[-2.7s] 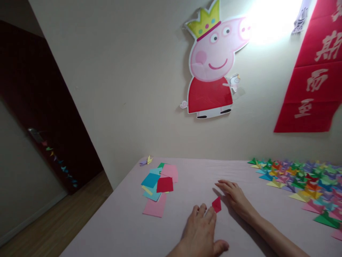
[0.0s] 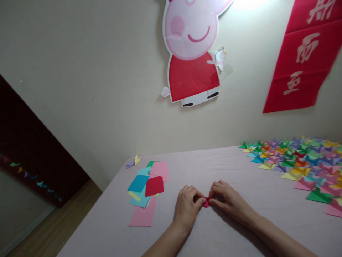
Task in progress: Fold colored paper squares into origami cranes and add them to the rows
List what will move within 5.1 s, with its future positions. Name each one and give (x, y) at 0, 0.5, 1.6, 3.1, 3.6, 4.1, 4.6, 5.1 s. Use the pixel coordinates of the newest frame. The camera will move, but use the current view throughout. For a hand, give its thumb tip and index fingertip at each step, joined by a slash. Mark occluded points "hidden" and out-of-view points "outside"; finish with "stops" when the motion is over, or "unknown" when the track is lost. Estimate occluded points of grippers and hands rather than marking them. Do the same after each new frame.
red origami crane: (206, 202) (206, 201) (206, 189) (206, 195) (206, 195) (205, 195) (206, 195) (208, 195)
left hand: (202, 197)/(205, 203) (203, 196)/(206, 203) (202, 193)/(203, 194) (207, 195)/(207, 199) (206, 193)/(205, 199) (204, 194)/(204, 199) (203, 191)/(203, 195) (204, 191)/(205, 195)
right hand: (209, 198)/(212, 203) (207, 196)/(211, 203) (207, 191)/(206, 194) (207, 191)/(210, 197) (208, 191)/(211, 197) (204, 193)/(210, 201) stops

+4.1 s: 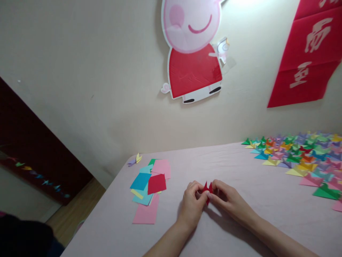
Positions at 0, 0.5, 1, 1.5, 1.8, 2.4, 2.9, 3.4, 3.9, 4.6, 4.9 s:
red origami crane: (208, 192) (210, 193) (211, 193) (211, 193) (213, 192) (209, 189) (212, 186) (212, 186) (211, 187) (206, 186) (208, 184)
left hand: (207, 191)/(207, 196) (206, 188)/(206, 192) (207, 189)/(208, 192) (208, 188)/(207, 190) (209, 189)/(209, 192) (206, 189)/(206, 192) (208, 189)/(208, 194) (212, 191)/(214, 202) (213, 191)/(214, 195) (206, 186)/(209, 194) (208, 188)/(211, 193)
right hand: (207, 191)/(213, 198) (209, 192)/(214, 199) (209, 191)/(213, 199) (210, 190)/(216, 198) (210, 190)/(219, 199) (211, 187)/(214, 194) (211, 188)/(210, 191) (212, 186)/(214, 192) (211, 185)/(214, 191) (209, 181)/(208, 183) (209, 182)/(211, 187)

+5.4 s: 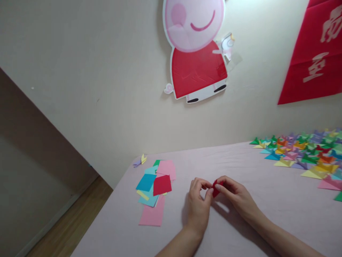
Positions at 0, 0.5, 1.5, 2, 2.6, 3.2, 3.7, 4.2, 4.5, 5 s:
red origami crane: (215, 189) (216, 191) (217, 190) (218, 190) (220, 190) (218, 189) (220, 193) (221, 194) (220, 193) (222, 195)
left hand: (210, 189)/(212, 189) (213, 190)/(212, 191) (210, 188)/(212, 194) (214, 187)/(213, 193) (214, 187)/(213, 194) (213, 189)/(214, 192) (213, 190)/(215, 193) (211, 191)/(214, 192) (212, 190)/(214, 193) (217, 194)/(217, 197)

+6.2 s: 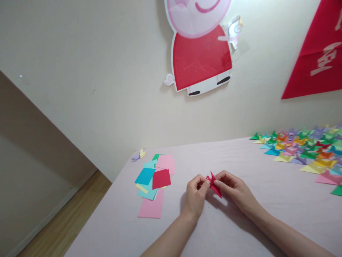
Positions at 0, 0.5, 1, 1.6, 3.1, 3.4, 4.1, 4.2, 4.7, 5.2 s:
red origami crane: (214, 184) (214, 183) (213, 178) (213, 177) (217, 187) (214, 184) (214, 177) (214, 176) (210, 178) (212, 181)
left hand: (211, 179)/(210, 189) (213, 181)/(211, 188) (212, 181)/(212, 184) (211, 182)/(209, 184) (218, 190)/(215, 197) (218, 188)/(217, 197) (218, 183)/(218, 191) (215, 179)/(218, 189) (211, 177)/(213, 189) (214, 186)/(215, 192)
right hand: (214, 180)/(216, 185) (215, 179)/(216, 173) (214, 178)/(216, 182) (214, 179)/(218, 180) (214, 178)/(221, 190) (215, 176)/(214, 185) (219, 173)/(218, 177) (218, 174)/(218, 177) (215, 180)/(213, 184) (213, 181)/(215, 187)

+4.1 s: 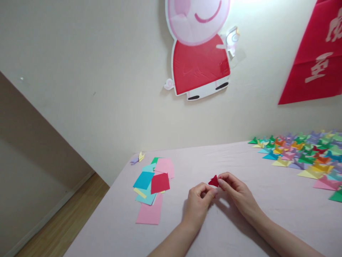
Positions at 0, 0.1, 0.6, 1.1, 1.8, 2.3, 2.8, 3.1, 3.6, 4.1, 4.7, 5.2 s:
red origami crane: (214, 181) (214, 181) (209, 182) (212, 186) (215, 187) (288, 177) (290, 169) stops
left hand: (218, 188)/(217, 196) (214, 184)/(217, 194) (211, 182)/(212, 194) (214, 191)/(215, 198) (213, 190)/(213, 198) (215, 191)/(216, 198) (213, 192)/(216, 198) (214, 193)/(217, 198) (214, 194)/(217, 199) (211, 196)/(215, 193) (173, 219)/(174, 201) (154, 220)/(154, 212)
right hand: (218, 178)/(217, 182) (218, 179)/(217, 182) (215, 185)/(213, 189) (213, 186)/(215, 192) (214, 187)/(217, 193) (288, 173)/(293, 179) (293, 165)/(299, 171) (288, 165)/(298, 171) (277, 154)/(276, 156) (219, 188)/(217, 192) (221, 183)/(221, 188) (225, 185)/(222, 187)

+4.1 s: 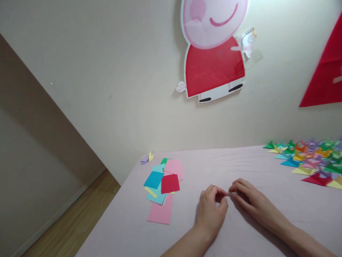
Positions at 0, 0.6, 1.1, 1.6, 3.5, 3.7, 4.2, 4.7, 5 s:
teal blue paper square: (154, 180) (154, 180) (154, 180) (154, 180) (152, 186) (154, 186) stops
left hand: (224, 200)/(228, 198) (184, 220)/(185, 203) (165, 220)/(164, 211) unknown
right hand: (232, 193)/(230, 197) (234, 188)/(234, 193) (239, 190)/(235, 193) (239, 189)/(235, 193) (237, 190)/(234, 193) (238, 190)/(234, 193) (234, 190)/(233, 195) (234, 190)/(233, 195) (237, 190)/(234, 194)

